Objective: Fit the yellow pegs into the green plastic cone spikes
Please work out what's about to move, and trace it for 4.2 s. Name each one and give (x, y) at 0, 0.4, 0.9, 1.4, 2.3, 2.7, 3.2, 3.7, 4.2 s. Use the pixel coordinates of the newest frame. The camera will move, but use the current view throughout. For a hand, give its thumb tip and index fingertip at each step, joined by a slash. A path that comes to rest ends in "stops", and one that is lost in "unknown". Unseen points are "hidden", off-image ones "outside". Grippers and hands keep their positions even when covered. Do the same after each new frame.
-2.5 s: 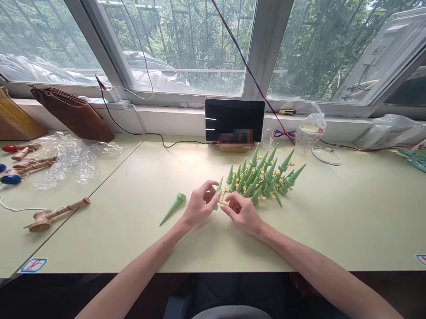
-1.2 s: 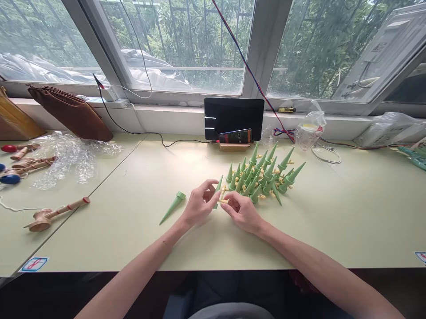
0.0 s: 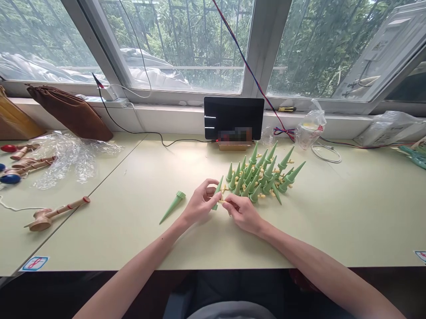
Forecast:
green plastic cone spike: (219, 189) (218, 188) (219, 188) (219, 188) (209, 178) (214, 178) (219, 178) stops
yellow peg: (223, 201) (222, 200) (223, 202) (223, 201) (215, 181) (219, 179) (224, 179) stops
left hand: (222, 193)/(221, 187) (222, 192)/(220, 186) (223, 192)/(220, 186) (222, 192)/(220, 186) (213, 181)/(211, 183) (215, 183)/(216, 182) (209, 181)/(213, 178) (174, 191)/(181, 190) (175, 202)/(189, 202)

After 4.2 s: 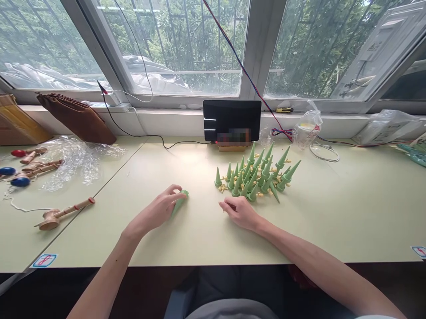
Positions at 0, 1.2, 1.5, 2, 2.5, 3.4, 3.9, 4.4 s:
green plastic cone spike: (179, 203) (207, 184) stops
yellow peg: (223, 188) (223, 188) (223, 188) (223, 188) (223, 188) (221, 188) (220, 198) (218, 202)
left hand: (176, 202)/(189, 202) (211, 188)/(214, 191) (211, 186)/(212, 190) (211, 185)/(210, 192) (210, 183)/(207, 193) stops
right hand: (221, 203)/(230, 214) (222, 204)/(230, 213) (222, 204)/(230, 214) (221, 205)/(229, 214) (223, 204)/(219, 202) (230, 197)/(221, 183) (223, 200)/(218, 193) (218, 204)/(219, 203)

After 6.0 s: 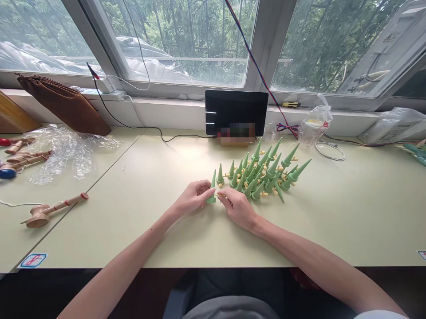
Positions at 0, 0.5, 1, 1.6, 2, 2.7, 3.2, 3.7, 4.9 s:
left hand: (217, 190)/(212, 197) (218, 192)/(211, 196) (217, 195)/(214, 198) (215, 186)/(206, 194) (216, 188)/(208, 195) (217, 193)/(213, 198) (217, 194)/(217, 196) (217, 192)/(219, 194) (219, 204)/(222, 199)
right hand: (220, 197)/(216, 199) (222, 197)/(217, 201) (220, 198)/(218, 204) (220, 198)/(217, 193) (220, 198)/(218, 198) (219, 201)/(222, 206) (217, 199)/(222, 205) (217, 196)/(223, 205) (222, 191)/(226, 201)

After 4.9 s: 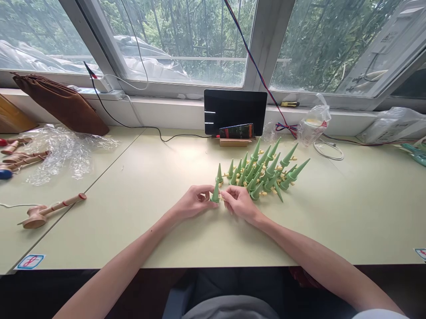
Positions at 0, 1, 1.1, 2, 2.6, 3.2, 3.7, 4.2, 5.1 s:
green plastic cone spike: (216, 192) (212, 184) (212, 184) (214, 185) (213, 184) (213, 185) (214, 187) (212, 183) (215, 188)
left hand: (218, 204)/(221, 199) (216, 195)/(215, 196) (216, 195)/(216, 195) (217, 199)/(223, 192) (216, 194)/(219, 194) (217, 197)/(220, 194) (217, 196)/(220, 191) (217, 195)/(216, 195) (218, 201)/(220, 200)
right hand: (220, 191)/(225, 201) (220, 195)/(218, 192) (220, 194)/(218, 193) (220, 195)/(224, 202) (221, 194)/(223, 201) (220, 196)/(225, 202) (218, 194)/(225, 201) (220, 194)/(220, 191) (223, 195)/(224, 203)

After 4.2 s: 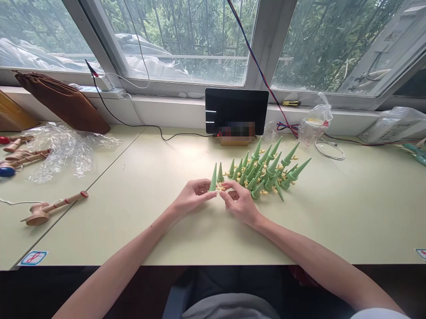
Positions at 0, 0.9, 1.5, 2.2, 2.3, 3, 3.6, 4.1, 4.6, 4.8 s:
green plastic cone spike: (213, 182) (216, 187) (217, 193) (213, 182) (214, 182) (216, 186) (216, 189) (216, 185) stops
right hand: (221, 193)/(221, 190) (224, 194)/(225, 202) (224, 188)/(228, 199) (223, 192)/(220, 191) (223, 193)/(219, 194) (222, 193)/(222, 198) (221, 192)/(225, 202) (222, 189)/(222, 198) (221, 196)/(218, 197) (222, 197)/(219, 201)

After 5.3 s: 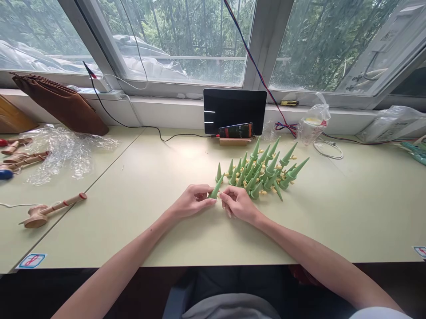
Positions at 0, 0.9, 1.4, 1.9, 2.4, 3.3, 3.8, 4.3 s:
left hand: (217, 200)/(217, 203) (216, 197)/(220, 194) (216, 195)/(215, 199) (217, 198)/(220, 200) (218, 197)/(220, 199) (217, 196)/(222, 197) (218, 197)/(219, 199) (218, 195)/(221, 196)

